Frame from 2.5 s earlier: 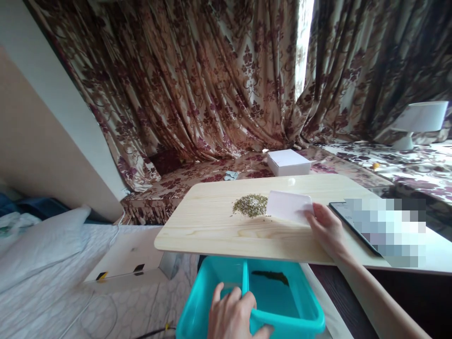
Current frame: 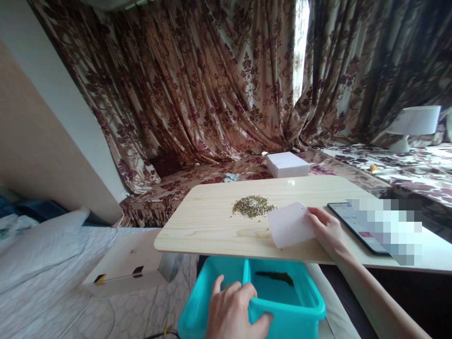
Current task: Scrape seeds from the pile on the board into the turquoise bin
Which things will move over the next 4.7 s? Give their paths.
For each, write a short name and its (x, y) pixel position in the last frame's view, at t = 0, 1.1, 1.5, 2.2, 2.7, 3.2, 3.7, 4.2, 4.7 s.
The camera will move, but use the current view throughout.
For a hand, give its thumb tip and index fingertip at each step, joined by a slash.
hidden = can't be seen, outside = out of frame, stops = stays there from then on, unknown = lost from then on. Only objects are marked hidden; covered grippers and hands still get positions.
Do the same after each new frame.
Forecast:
white plastic scraper card: (290, 225) (282, 215) (282, 218) (292, 209) (291, 210) (290, 208) (287, 209) (285, 210) (282, 211)
right hand: (307, 213)/(302, 211) (296, 214)/(296, 211) (294, 214)/(296, 212) (306, 209)/(307, 208) (307, 209)/(307, 209) (305, 209)/(306, 208) (303, 211)/(303, 208) (300, 211)/(301, 207) (299, 213)/(299, 208)

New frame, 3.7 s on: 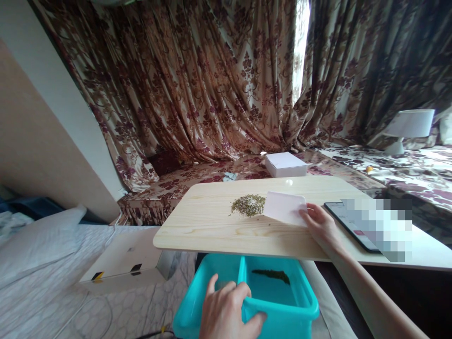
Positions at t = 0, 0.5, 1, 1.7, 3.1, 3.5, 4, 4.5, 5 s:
white plastic scraper card: (285, 208) (284, 209) (280, 210) (290, 213) (281, 221) (279, 225) (280, 217) (280, 211) (275, 215)
right hand: (300, 210)/(301, 206) (298, 209)/(299, 206) (297, 211)/(297, 207) (307, 211)/(305, 209) (296, 214)/(294, 214) (293, 216)/(291, 215) (295, 212)/(294, 211) (294, 210)/(295, 209) (290, 214)/(288, 211)

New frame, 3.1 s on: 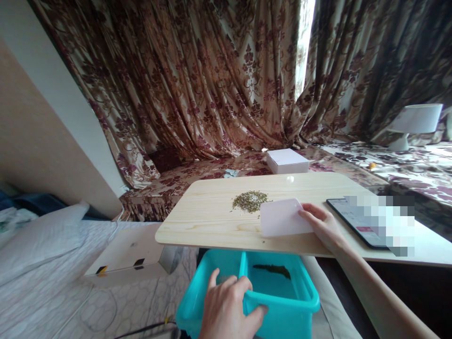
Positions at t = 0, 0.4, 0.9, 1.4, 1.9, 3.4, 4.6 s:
white plastic scraper card: (283, 218) (281, 221) (282, 214) (282, 207) (277, 211) (265, 226) (285, 203)
turquoise two-compartment bin: (246, 294) (245, 294) (245, 294) (243, 291) (241, 290) (236, 293) (258, 293)
left hand: (254, 302)/(253, 298) (254, 302)/(253, 299) (254, 304)/(252, 299) (250, 302)/(248, 297) (248, 302)/(247, 295) (245, 301)/(243, 296) (272, 311)/(266, 298)
right hand: (299, 210)/(297, 210) (295, 212)/(293, 211) (298, 209)/(297, 207) (297, 206)/(297, 205) (293, 211)/(290, 207) (283, 219)/(279, 217) (299, 204)/(300, 201)

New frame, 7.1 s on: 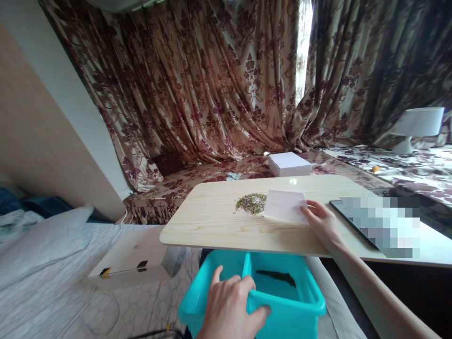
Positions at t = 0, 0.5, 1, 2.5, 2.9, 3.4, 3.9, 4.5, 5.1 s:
white plastic scraper card: (285, 206) (283, 207) (282, 208) (278, 209) (276, 208) (276, 213) (277, 226) (286, 207) (282, 214)
turquoise two-compartment bin: (249, 294) (250, 296) (248, 295) (248, 295) (245, 291) (243, 291) (242, 293) (270, 299) (273, 301)
left hand: (258, 303)/(256, 297) (260, 306)/(257, 300) (259, 304)/(256, 298) (259, 304)/(256, 297) (253, 302)/(251, 294) (252, 300)/(250, 293) (252, 300)/(250, 294) (284, 321)/(273, 301) (285, 318)/(275, 301)
right hand: (300, 206)/(300, 202) (297, 205)/(297, 202) (297, 206)/(296, 202) (294, 207)/(294, 203) (293, 209)/(292, 204) (292, 211)/(290, 206) (293, 216)/(287, 212) (303, 208)/(303, 203) (296, 215)/(296, 211)

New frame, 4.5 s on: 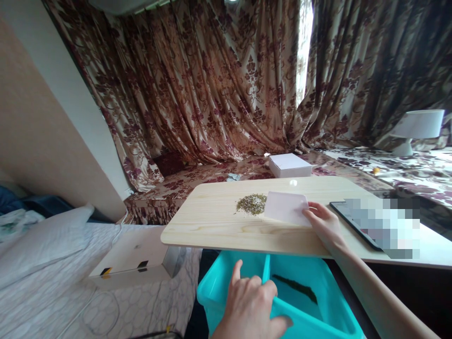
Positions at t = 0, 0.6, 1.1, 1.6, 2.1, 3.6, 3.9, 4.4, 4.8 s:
white plastic scraper card: (287, 208) (282, 215) (284, 203) (279, 203) (278, 205) (277, 207) (279, 210) (278, 210) (273, 216)
turquoise two-compartment bin: (270, 299) (274, 301) (265, 298) (237, 296) stops
left hand: (285, 321)/(274, 301) (286, 318)/(276, 301) (275, 322)/(266, 302) (247, 304)/(242, 298) stops
right hand: (303, 209)/(303, 205) (297, 216)/(297, 212) (298, 205)/(298, 203) (293, 204)/(294, 201) (292, 205)/(293, 201) (292, 206)/(293, 202) (294, 207)/(295, 203) (293, 207)/(293, 204) (288, 212)/(288, 209)

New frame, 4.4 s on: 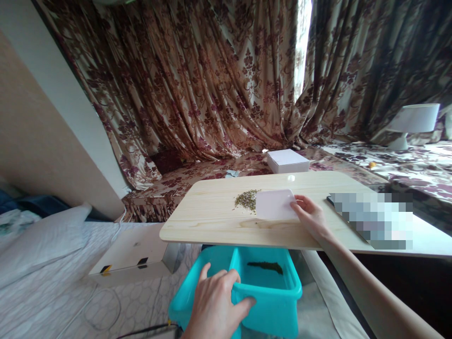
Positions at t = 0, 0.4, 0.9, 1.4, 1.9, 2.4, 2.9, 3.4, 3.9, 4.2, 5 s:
white plastic scraper card: (276, 204) (271, 211) (275, 202) (275, 202) (274, 202) (268, 205) (265, 210) (276, 201) stops
turquoise two-compartment bin: (236, 291) (235, 291) (235, 291) (235, 291) (235, 291) (233, 291) (233, 291) (232, 291) (245, 290) stops
left hand: (245, 295)/(241, 290) (245, 295)/(241, 291) (245, 294)/(240, 289) (245, 295)/(240, 291) (246, 295)/(240, 291) (245, 293)/(239, 290) (244, 293)/(239, 288) (244, 293)/(239, 288) (256, 301)/(251, 293) (255, 299)/(250, 292) (251, 299)/(247, 291)
right hand: (291, 202)/(291, 199) (286, 206)/(286, 203) (290, 200)/(290, 199) (289, 201)/(290, 199) (288, 201)/(288, 199) (283, 205)/(283, 201) (281, 209)/(280, 206) (291, 200)/(291, 198) stops

